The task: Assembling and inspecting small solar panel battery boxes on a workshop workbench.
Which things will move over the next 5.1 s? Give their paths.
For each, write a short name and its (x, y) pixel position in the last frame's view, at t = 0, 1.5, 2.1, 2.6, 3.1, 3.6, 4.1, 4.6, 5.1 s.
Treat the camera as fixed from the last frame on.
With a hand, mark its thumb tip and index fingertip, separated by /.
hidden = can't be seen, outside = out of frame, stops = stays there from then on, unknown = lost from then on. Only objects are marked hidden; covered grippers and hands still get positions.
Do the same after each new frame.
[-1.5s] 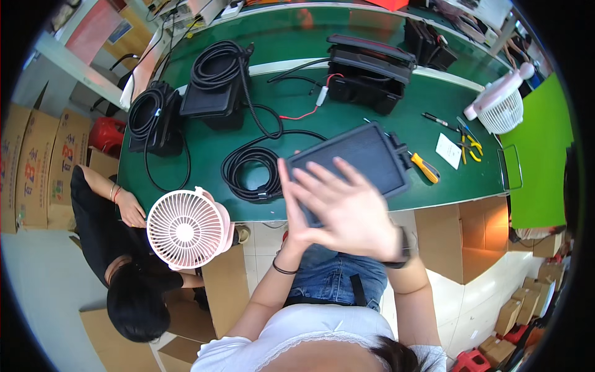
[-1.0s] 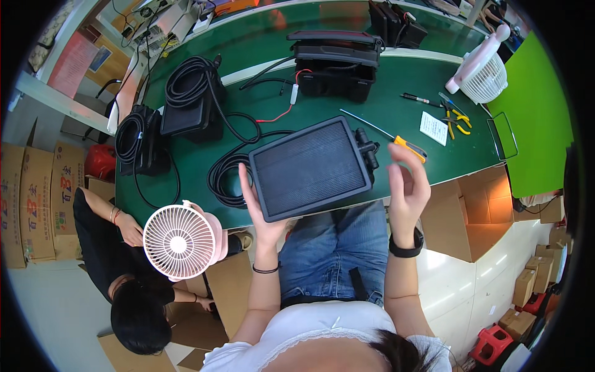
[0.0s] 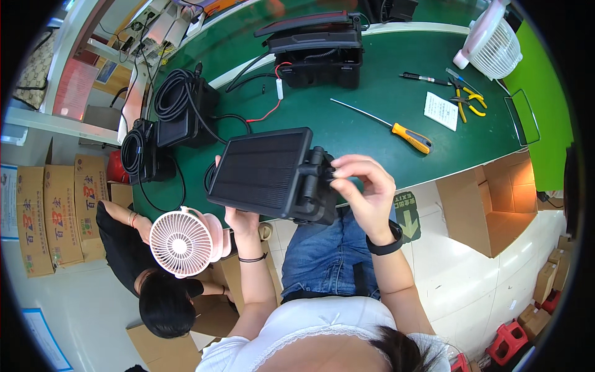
black solar panel battery box with HME logo: (271, 175) (308, 187) (292, 172) (314, 173) (314, 174) (312, 165) (297, 157) (300, 165) (314, 188)
left hand: (229, 197)/(225, 165) (315, 229)/(250, 179) (304, 214)/(241, 162) (342, 213)/(294, 196) (335, 218)/(288, 192) (292, 226)/(240, 157) (280, 220)/(244, 162) (271, 210)/(228, 147) (312, 230)/(237, 175)
right hand: (330, 183)/(337, 172) (432, 76)/(431, 47) (361, 91)/(365, 56) (352, 86)/(383, 65) (361, 93)/(370, 85) (359, 123)/(310, 64) (266, 99)/(265, 88) (303, 53)/(296, 60) (403, 81)/(415, 79)

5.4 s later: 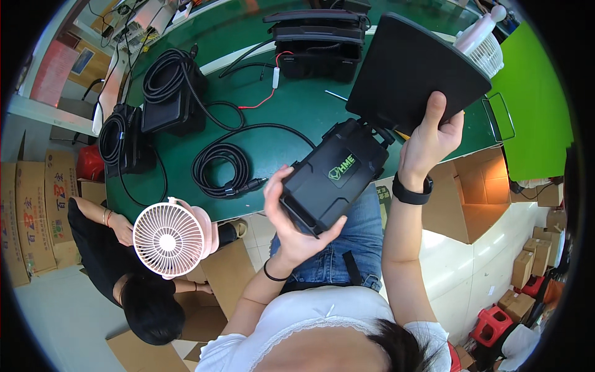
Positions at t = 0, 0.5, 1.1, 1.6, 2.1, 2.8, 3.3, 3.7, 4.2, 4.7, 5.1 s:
black solar panel battery box with HME logo: (337, 172) (330, 172) (320, 168) (310, 167) (287, 199) (300, 162) (310, 165) (310, 163) (324, 185) (330, 160) (336, 156)
left hand: (343, 218)/(278, 179) (335, 219)/(250, 173) (313, 217)/(234, 172) (314, 217)/(231, 172) (307, 221)/(235, 174) (297, 213)/(244, 169) (310, 209)/(229, 159) (307, 199)/(232, 156) (302, 218)/(268, 145) (256, 193)/(239, 170) (202, 192)/(188, 180)
right hand: (437, 89)/(439, 82) (399, 124)/(428, 116) (369, 134)/(388, 110) (342, 178)/(344, 158) (332, 225)/(316, 217) (319, 216)/(328, 164) (283, 222)/(294, 179) (279, 215)/(293, 176) (360, 237)/(391, 147) (364, 199)/(380, 149) (364, 204)/(384, 149)

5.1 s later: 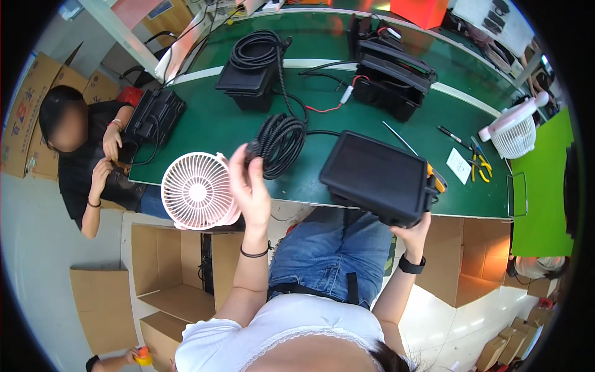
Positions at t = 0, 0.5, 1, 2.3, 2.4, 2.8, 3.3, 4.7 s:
black solar panel battery box with HME logo: (377, 179) (365, 175) (363, 170) (443, 253) (439, 252) (419, 263) (396, 275) (402, 270)
coiled black cable: (277, 146) (382, 161) (374, 156) hidden hidden hidden hidden hidden
left hand: (256, 159)/(247, 143) (374, 226)/(383, 193) (313, 213)/(316, 210) (292, 191)/(301, 183) (291, 190)/(301, 184) (293, 189)/(300, 182) (295, 189)/(301, 181) (332, 215)/(345, 235)
right hand: (386, 228)/(416, 188) (378, 248)/(458, 200) (377, 202)/(367, 165) (451, 267)/(456, 268) (447, 264)/(456, 263) (431, 268)/(440, 264) (413, 278)/(421, 272) (431, 275)/(434, 272)

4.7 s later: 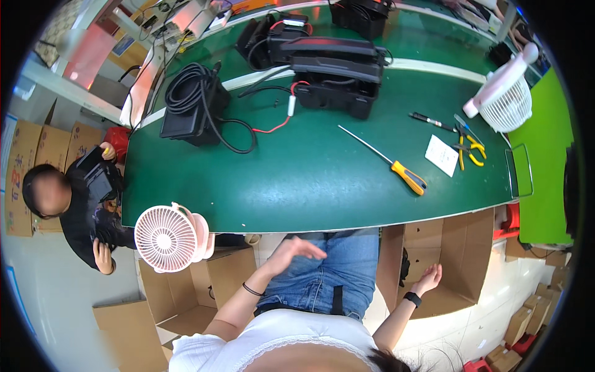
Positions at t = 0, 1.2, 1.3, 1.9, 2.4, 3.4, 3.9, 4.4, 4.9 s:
black solar battery box with coiled cable: (193, 110) (154, 135) stops
black solar battery box with red lead: (337, 78) (337, 78) (337, 78) (356, 68) (423, 67) (426, 62) stops
black solar battery box with red lead: (270, 39) (270, 39) (270, 39) (270, 39) (270, 39) (270, 73) (323, 90) (320, 100) (381, 105)
yellow-handled screwdriver: (396, 166) (395, 161) (397, 161) (398, 171) (398, 174) (404, 175) (388, 183) (378, 186) (378, 188)
left hand: (299, 236)/(321, 253) (185, 141)/(155, 170) (186, 143)/(157, 170) (335, 57)/(305, 51) (401, 73)/(378, 38) (264, 93)/(257, 90) (324, 163)/(338, 143) (288, 99)/(267, 82) (344, 148)/(344, 108)
right hand: (436, 267)/(438, 264) (407, 176)/(400, 163) (407, 176)/(400, 163) (405, 185)/(399, 171) (404, 186)/(398, 176) (404, 186)/(399, 179) (391, 194)/(385, 189) (381, 194)/(380, 189) (379, 195)/(378, 191)

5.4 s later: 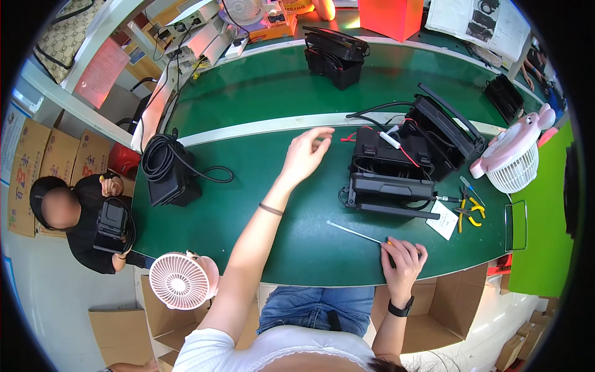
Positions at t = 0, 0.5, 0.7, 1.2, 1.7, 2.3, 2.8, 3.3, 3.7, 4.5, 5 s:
black solar battery box with hinged lid: (335, 58) (335, 58) (332, 52) (301, 90) (273, 237) (280, 275) (283, 253) (287, 249) (287, 247) (276, 270) (267, 292)
yellow-handled screwdriver: (387, 244) (392, 256) (394, 258) (396, 247) (409, 276) (373, 263) (365, 265) (369, 264) (368, 262) (379, 262) (352, 222)
coiled black cable with plug: hidden hidden hidden hidden hidden hidden (306, 270) (217, 254) (203, 270) stops
left hand: (330, 142)/(332, 130) (339, 95)/(335, 69) (340, 85)/(333, 74) (301, 125)/(293, 120) (319, 275)/(313, 261) (284, 256)/(266, 241) (307, 277)/(304, 246) (232, 255)/(212, 244) (255, 261)/(255, 252) (283, 291)/(278, 278) (267, 295)/(272, 291)
right hand: (386, 250)/(387, 246) (390, 258)/(395, 251) (390, 260)/(397, 253) (391, 249)/(400, 240) (407, 277)/(410, 267) (357, 258)/(372, 252) (352, 258)/(362, 252) (355, 257)/(364, 252) (355, 258)/(366, 252) (355, 256)/(372, 252) (335, 224)/(348, 216)

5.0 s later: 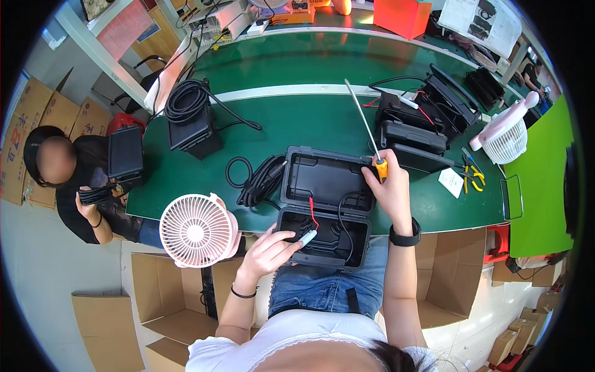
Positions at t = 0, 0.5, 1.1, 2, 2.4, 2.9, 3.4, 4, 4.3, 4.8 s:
black solar battery box with hinged lid: (325, 209) (332, 191) (336, 175) (335, 164) (336, 164) (332, 163) (334, 163) (328, 168) (323, 170) (323, 171)
yellow-handled screwdriver: (381, 166) (398, 159) (411, 172) (405, 180) (404, 182) (397, 185) (407, 188) (391, 197) (392, 180) (394, 188)
left hand: (292, 250)/(299, 242) (307, 246)/(301, 234) (324, 218)/(303, 191) (310, 197)/(298, 175) (317, 194)/(297, 176) (310, 195)/(297, 186) (313, 191)/(300, 181) (302, 180)/(278, 149) (295, 179)/(273, 150) (294, 178)/(271, 150)
right hand: (365, 169)/(378, 161) (371, 151)/(389, 148) (385, 160)/(401, 164) (377, 171)/(393, 175) (377, 174)/(391, 179) (375, 175)/(386, 183) (385, 176)/(396, 184) (361, 191)/(379, 194) (363, 175)/(380, 178) (361, 183)/(380, 184)

